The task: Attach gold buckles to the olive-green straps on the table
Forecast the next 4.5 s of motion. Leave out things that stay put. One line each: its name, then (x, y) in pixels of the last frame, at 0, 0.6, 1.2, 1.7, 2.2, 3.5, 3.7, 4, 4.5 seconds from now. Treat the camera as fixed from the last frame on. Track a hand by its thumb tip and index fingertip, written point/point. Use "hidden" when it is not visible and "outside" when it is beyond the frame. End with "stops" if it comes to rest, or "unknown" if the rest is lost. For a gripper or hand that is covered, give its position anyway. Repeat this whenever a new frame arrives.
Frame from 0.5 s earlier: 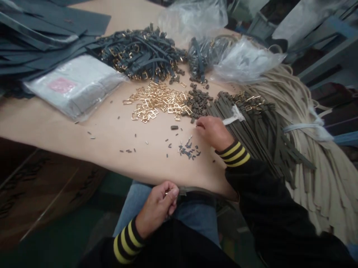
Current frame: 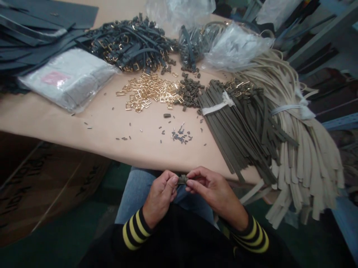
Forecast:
olive-green strap with gold buckle: (182, 181) (189, 195) (194, 190) (194, 195) (195, 197) (192, 201) (203, 190) (284, 108) hidden
left hand: (178, 176)/(175, 185) (186, 188)/(188, 196) (190, 193)/(186, 197) (188, 195)/(183, 197) (187, 198)/(183, 200) (183, 202)/(188, 204) (190, 195)/(197, 187) (182, 148)/(184, 143) (182, 147)/(183, 144)
right hand: (187, 182)/(187, 180) (191, 192)/(187, 194) (199, 188)/(194, 182) (196, 202)/(191, 195) (194, 204)/(197, 202) (196, 202)/(192, 207) (212, 190)/(205, 193) (274, 103)/(269, 104) (237, 110)/(238, 114)

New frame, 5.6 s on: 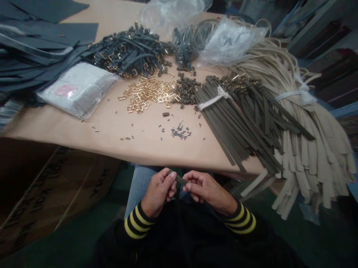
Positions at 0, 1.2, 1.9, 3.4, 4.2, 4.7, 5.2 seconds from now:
olive-green strap: (182, 182) (181, 183) (177, 179) (188, 144) (189, 166) (185, 169) (184, 152)
left hand: (178, 173)/(173, 183) (179, 185)/(180, 190) (171, 170)/(172, 179) (185, 102)/(186, 102) (187, 166)/(187, 161) (190, 166)/(186, 171) (176, 142)/(174, 151)
right hand: (184, 186)/(183, 183) (179, 182)/(180, 181) (177, 181)/(179, 181) (186, 141)/(188, 150) (191, 169)/(194, 175) (186, 168)/(186, 171) (186, 152)/(189, 162)

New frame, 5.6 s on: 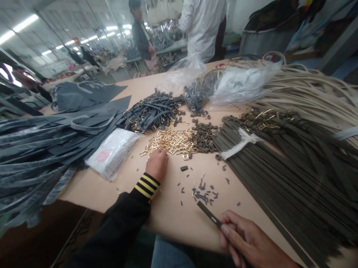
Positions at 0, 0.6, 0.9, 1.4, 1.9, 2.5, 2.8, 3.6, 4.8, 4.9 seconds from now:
olive-green strap: (217, 223) (220, 223) (230, 228) (233, 262) (234, 267) outside outside outside outside outside
gold buckle: hidden hidden (175, 167) outside outside outside outside outside outside outside
left hand: (166, 157)/(166, 159) (165, 152)/(167, 152) (173, 167)/(172, 171) outside outside outside outside outside outside outside
right hand: (217, 223)/(221, 239) (221, 226)/(224, 236) (231, 238)/(233, 244) outside outside outside outside outside outside outside

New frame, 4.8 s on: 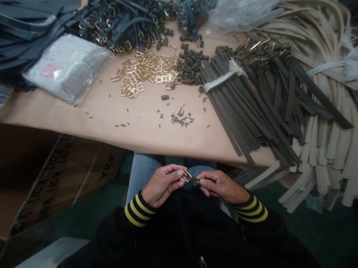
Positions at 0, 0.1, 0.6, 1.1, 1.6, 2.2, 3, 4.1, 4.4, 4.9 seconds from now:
olive-green strap: (195, 181) (195, 181) (195, 179) (194, 177) (194, 174) (193, 177) (193, 177) (191, 186) (190, 183) (190, 187)
gold buckle: (187, 176) (187, 177) (191, 177) (188, 174) (189, 173) (189, 175) (191, 176) (189, 185) (190, 183) (189, 187)
left hand: (186, 173)/(186, 170) (186, 173)/(187, 170) (191, 173)/(193, 175) (190, 172)/(185, 173) (188, 168)/(183, 170) (190, 171)/(184, 171) (187, 174)/(190, 169) (192, 188)/(183, 185) (191, 182)/(183, 180) (190, 185)/(188, 185)
right hand: (199, 182)/(195, 187) (199, 182)/(195, 187) (193, 178)/(193, 186) (187, 179)/(190, 176) (190, 172)/(190, 175) (188, 179)/(186, 178) (189, 175)/(192, 178) (188, 184)/(191, 185) (188, 182)/(190, 182) (186, 185)/(189, 186)

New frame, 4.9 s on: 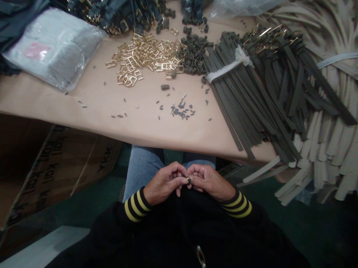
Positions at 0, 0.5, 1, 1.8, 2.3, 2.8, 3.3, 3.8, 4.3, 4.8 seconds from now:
olive-green strap: (189, 181) (186, 179) (189, 177) (190, 177) (179, 135) (195, 112) (201, 117) (208, 121) (211, 130) (197, 161)
small olive keeper loop: hidden hidden hidden hidden hidden (182, 122) (181, 140) (183, 148) (185, 145) (191, 161)
gold buckle: (189, 180) (185, 178) (187, 176) hidden hidden hidden hidden (181, 151) (173, 146) (175, 158)
left hand: (190, 179)/(187, 178) (190, 183)/(181, 179) (186, 178)/(181, 177) (187, 175)/(172, 175) (176, 131)/(173, 143) (171, 126)/(167, 135) (179, 139)/(175, 148) (181, 148)/(182, 153) (181, 147)/(179, 151) (185, 159)/(182, 164)
right hand: (185, 178)/(188, 180) (184, 181)/(187, 184) (192, 180)/(194, 183) (192, 179)/(192, 182) (186, 126)/(183, 126) (192, 82)/(190, 84) (184, 141)/(181, 141) (186, 151)/(188, 150) (191, 147)/(181, 144) (197, 165)/(203, 175)

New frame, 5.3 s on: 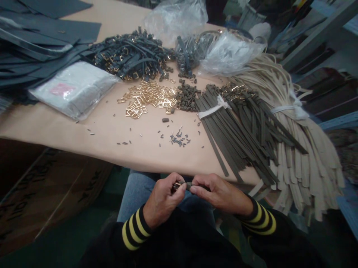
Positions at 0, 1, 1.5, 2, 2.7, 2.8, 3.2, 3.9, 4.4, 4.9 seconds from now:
olive-green strap: (195, 186) (260, 100) hidden hidden hidden hidden hidden hidden hidden hidden
small olive keeper loop: (189, 186) (250, 88) hidden hidden hidden hidden hidden hidden hidden hidden
gold buckle: (177, 185) (238, 87) hidden hidden hidden hidden hidden hidden hidden hidden
olive-green strap: hidden hidden (212, 139) (221, 156) (177, 188) (177, 188) (178, 190) (175, 187) stops
left hand: (186, 185)/(184, 191) (167, 134)/(168, 133) (168, 134)/(169, 133) (172, 139)/(172, 135) (176, 174)/(174, 186) (177, 176)/(175, 184) (175, 190)/(179, 189) (162, 184)/(166, 182) (171, 186)/(172, 178) (169, 175)/(165, 185)
right hand: (191, 188)/(197, 197) (257, 89)/(258, 96) (205, 115)/(207, 118) (210, 143)/(210, 144) (178, 195)/(179, 192) (178, 195)/(179, 192) (178, 195)/(177, 191) (182, 199)/(182, 196) (180, 195)/(182, 193) (178, 188)/(177, 194)

